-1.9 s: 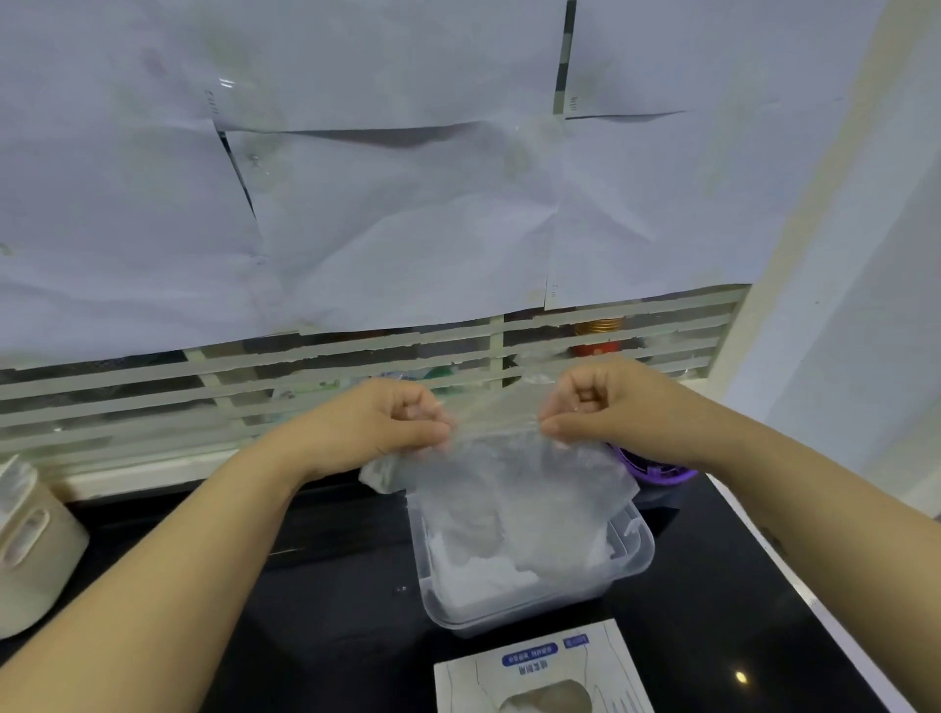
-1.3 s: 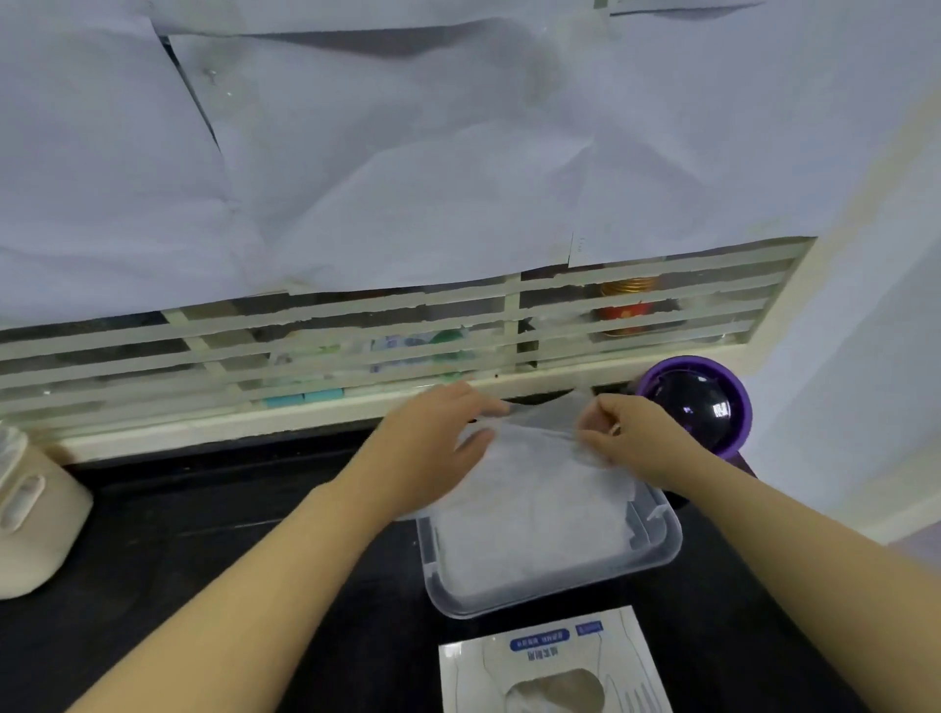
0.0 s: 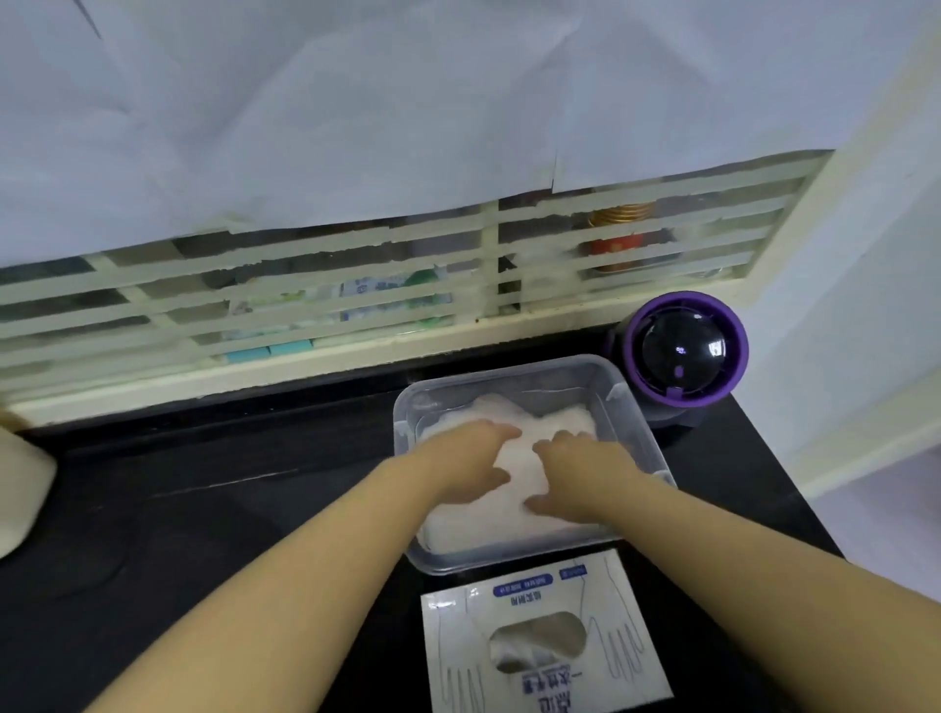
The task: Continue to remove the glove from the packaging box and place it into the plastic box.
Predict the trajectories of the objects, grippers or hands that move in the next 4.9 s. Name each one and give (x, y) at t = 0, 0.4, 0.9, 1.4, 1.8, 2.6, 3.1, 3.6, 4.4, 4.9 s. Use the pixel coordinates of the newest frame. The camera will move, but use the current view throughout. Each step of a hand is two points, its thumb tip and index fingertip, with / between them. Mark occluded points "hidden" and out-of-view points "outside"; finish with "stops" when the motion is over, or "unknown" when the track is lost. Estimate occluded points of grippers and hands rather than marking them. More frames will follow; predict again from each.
clear disposable plastic glove: hidden hidden hidden hidden (544, 654) (603, 619) (665, 648) (605, 438) (551, 384) (514, 404)
clear disposable plastic glove: hidden hidden hidden hidden hidden (573, 613) (629, 600) (357, 430) (472, 368) (398, 454)
left hand: (512, 468)/(522, 418) (479, 580)/(512, 569) outside/(514, 635) outside/(504, 618) outside/(494, 602) outside/(514, 652) (687, 600)/(690, 575) (357, 454)/(384, 371) (513, 398)/(501, 443) (408, 362)/(438, 422)
right hand: (518, 496)/(529, 440) (543, 641)/(543, 643) (539, 635)/(504, 623) (528, 631)/(524, 632) (552, 623)/(536, 604) (636, 556)/(628, 584) (710, 541)/(646, 526) (664, 407)/(606, 398) (531, 385)/(501, 394) (640, 301)/(509, 358)

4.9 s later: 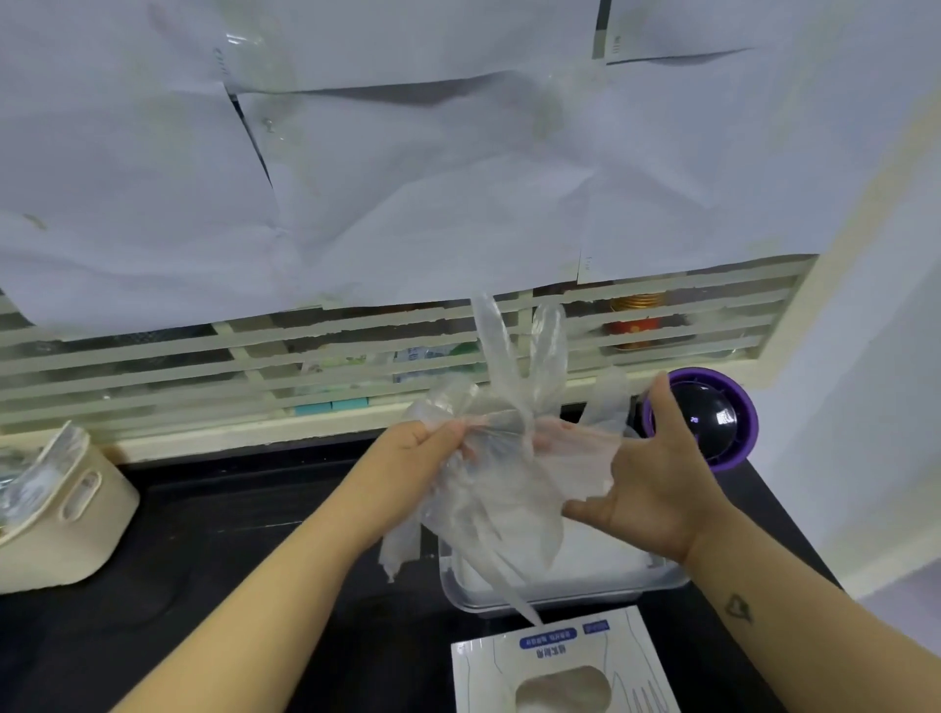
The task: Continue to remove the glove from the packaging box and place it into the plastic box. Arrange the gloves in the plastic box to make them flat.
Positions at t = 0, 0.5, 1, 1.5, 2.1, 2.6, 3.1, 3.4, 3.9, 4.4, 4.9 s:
clear disposable plastic glove: (544, 448) (546, 468) (473, 505) (511, 492) (495, 487) (481, 483) (506, 486) (544, 507) (558, 519) (544, 532) (536, 526)
clear disposable plastic glove: (448, 485) (395, 514) (397, 550) (406, 542) (338, 509) (366, 557) (390, 537) (405, 507) (441, 484) (447, 498) (442, 499)
left hand: (461, 410)/(482, 460) (429, 441)/(454, 460) (409, 371)/(501, 443) (438, 417)/(497, 441) (331, 418)/(337, 403) (449, 465)/(440, 481) (467, 439)/(470, 405) (510, 506)/(507, 484) (533, 521)/(525, 508) (525, 542)/(524, 525) (516, 441)/(517, 409)
right hand: (646, 369)/(540, 411) (602, 411)/(570, 425) (471, 534)/(473, 540) (547, 447)/(533, 399) (500, 416)/(441, 383) (468, 420)/(397, 387) (556, 447)/(518, 399) (583, 481)/(551, 431) (578, 480)/(557, 450) (562, 573)/(532, 491) (551, 526)/(539, 491)

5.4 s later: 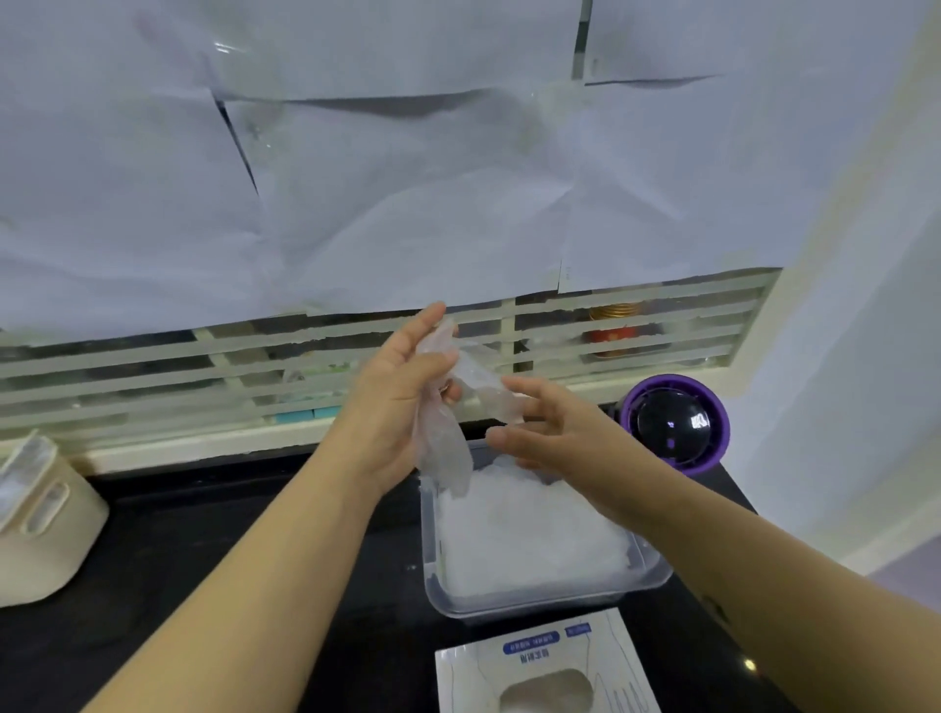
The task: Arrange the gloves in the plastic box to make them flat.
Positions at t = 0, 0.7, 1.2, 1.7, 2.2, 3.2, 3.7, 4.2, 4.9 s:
clear disposable plastic glove: (448, 404) (453, 400) (490, 393) (509, 432) (491, 494) (484, 425) (482, 444) (461, 483) (525, 523)
left hand: (455, 353)/(451, 306) (416, 344)/(466, 347) (500, 401)/(512, 380) (493, 422)/(512, 398) (472, 464)/(485, 469) (423, 367)/(530, 391) (438, 408)/(467, 384) (397, 438)/(412, 425) (515, 466)/(526, 432)
right hand: (479, 434)/(479, 386) (584, 343)/(580, 316) (469, 407)/(463, 385) (500, 434)/(487, 397) (522, 474)/(517, 476) (454, 545)/(433, 437) (551, 429)/(576, 369) (514, 466)/(521, 421) (563, 478)/(526, 454)

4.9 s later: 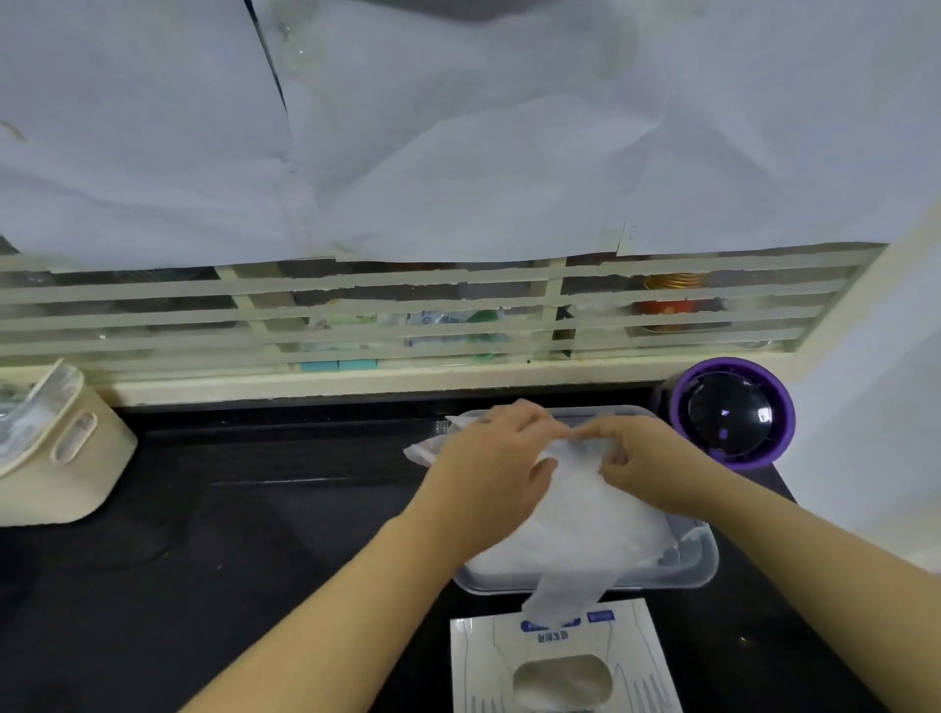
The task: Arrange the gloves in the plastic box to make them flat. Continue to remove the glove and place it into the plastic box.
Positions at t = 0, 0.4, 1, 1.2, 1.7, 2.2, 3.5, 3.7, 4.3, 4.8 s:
clear disposable plastic glove: hidden hidden hidden hidden hidden hidden (601, 628) (559, 594) (558, 524) (628, 343)
left hand: (555, 448)/(569, 411) (542, 518)/(555, 486) (531, 494)/(526, 459) (538, 487)/(541, 459) (527, 689)/(549, 659) outside/(523, 614) (545, 556)/(551, 596) (525, 513)/(535, 545) (520, 440)/(511, 472) (561, 274)/(568, 285)
right hand: (602, 462)/(562, 432) (620, 462)/(585, 425) (568, 559)/(560, 469) (564, 528)/(560, 464) (567, 683)/(516, 663) (558, 673)/(542, 662) (635, 669)/outside (632, 544)/(577, 572) (602, 452)/(593, 482) (694, 259)/(671, 304)

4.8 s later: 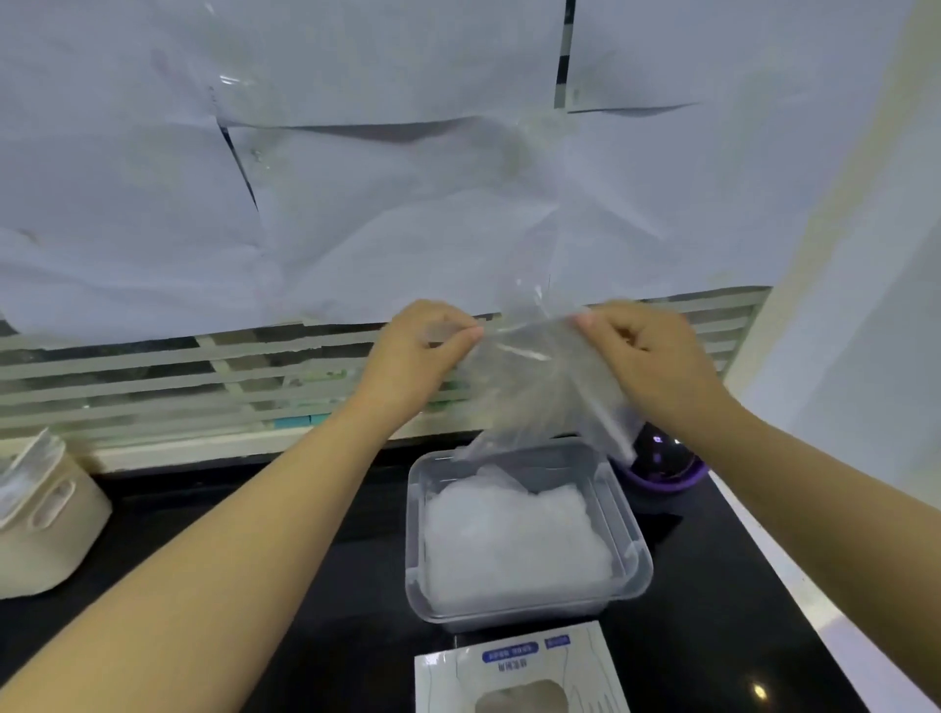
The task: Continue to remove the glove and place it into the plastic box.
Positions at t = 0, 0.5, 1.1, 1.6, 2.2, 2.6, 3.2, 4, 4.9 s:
clear disposable plastic glove: (541, 379) (516, 506) (511, 519) (511, 546) hidden hidden hidden hidden hidden
clear disposable plastic glove: hidden hidden hidden hidden hidden hidden hidden (532, 636) (523, 554)
left hand: (483, 327)/(489, 335) (473, 529)/(481, 531) (456, 527)/(495, 503) (507, 593)/(493, 504) (496, 543)/(523, 518) outside/(501, 650) outside/(505, 654) outside/(502, 659) (474, 487)/(506, 484)
right hand: (577, 310)/(569, 346) (537, 542)/(528, 537) (516, 527)/(525, 545) (513, 592)/(515, 501) (514, 622)/(497, 622) (531, 697)/(527, 694) outside (569, 576)/(553, 588) (611, 484)/(532, 524)

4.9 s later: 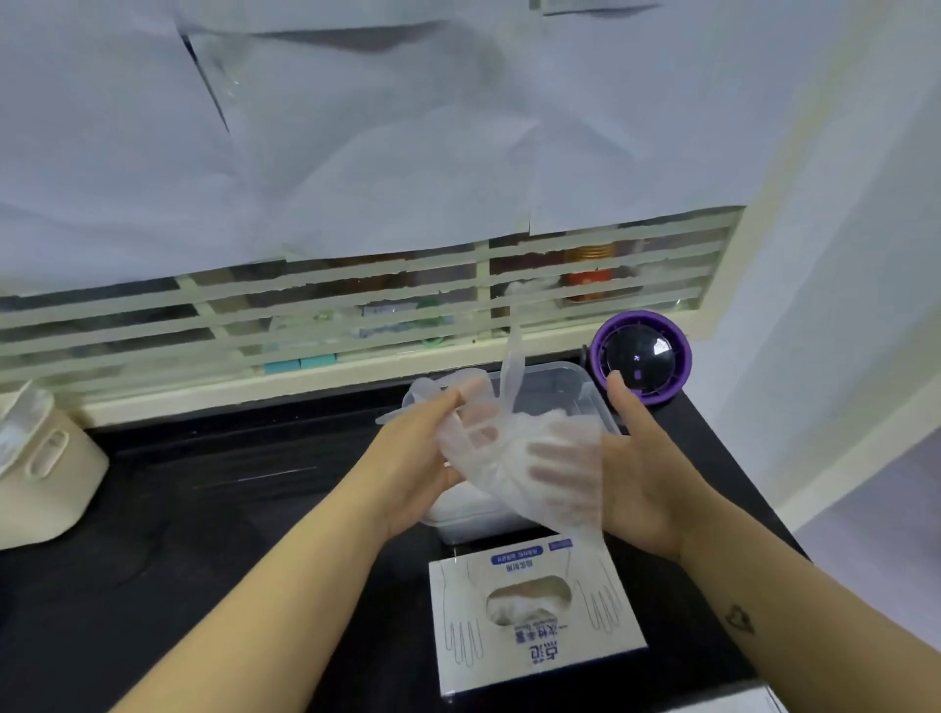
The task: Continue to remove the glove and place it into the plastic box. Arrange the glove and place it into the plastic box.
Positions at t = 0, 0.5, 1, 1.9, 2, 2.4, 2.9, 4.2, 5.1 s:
clear disposable plastic glove: (515, 448) (501, 402) (508, 419) (477, 407) (494, 408) (506, 406) (502, 436) (504, 461) hidden
left hand: (467, 390)/(496, 388) (391, 368)/(432, 371) (474, 404)/(485, 363) (377, 334)/(464, 367) (376, 340)/(448, 369) (512, 408)/(535, 388) (447, 438)/(445, 441) (502, 477)/(493, 407) (462, 530)/(478, 537)
right hand: (595, 377)/(522, 425) (556, 388)/(548, 351) (539, 405)/(533, 399) (523, 442)/(491, 442) (557, 457)/(517, 451) (575, 464)/(541, 459) (567, 431)/(530, 439) (513, 499)/(505, 426) (557, 581)/(536, 589)

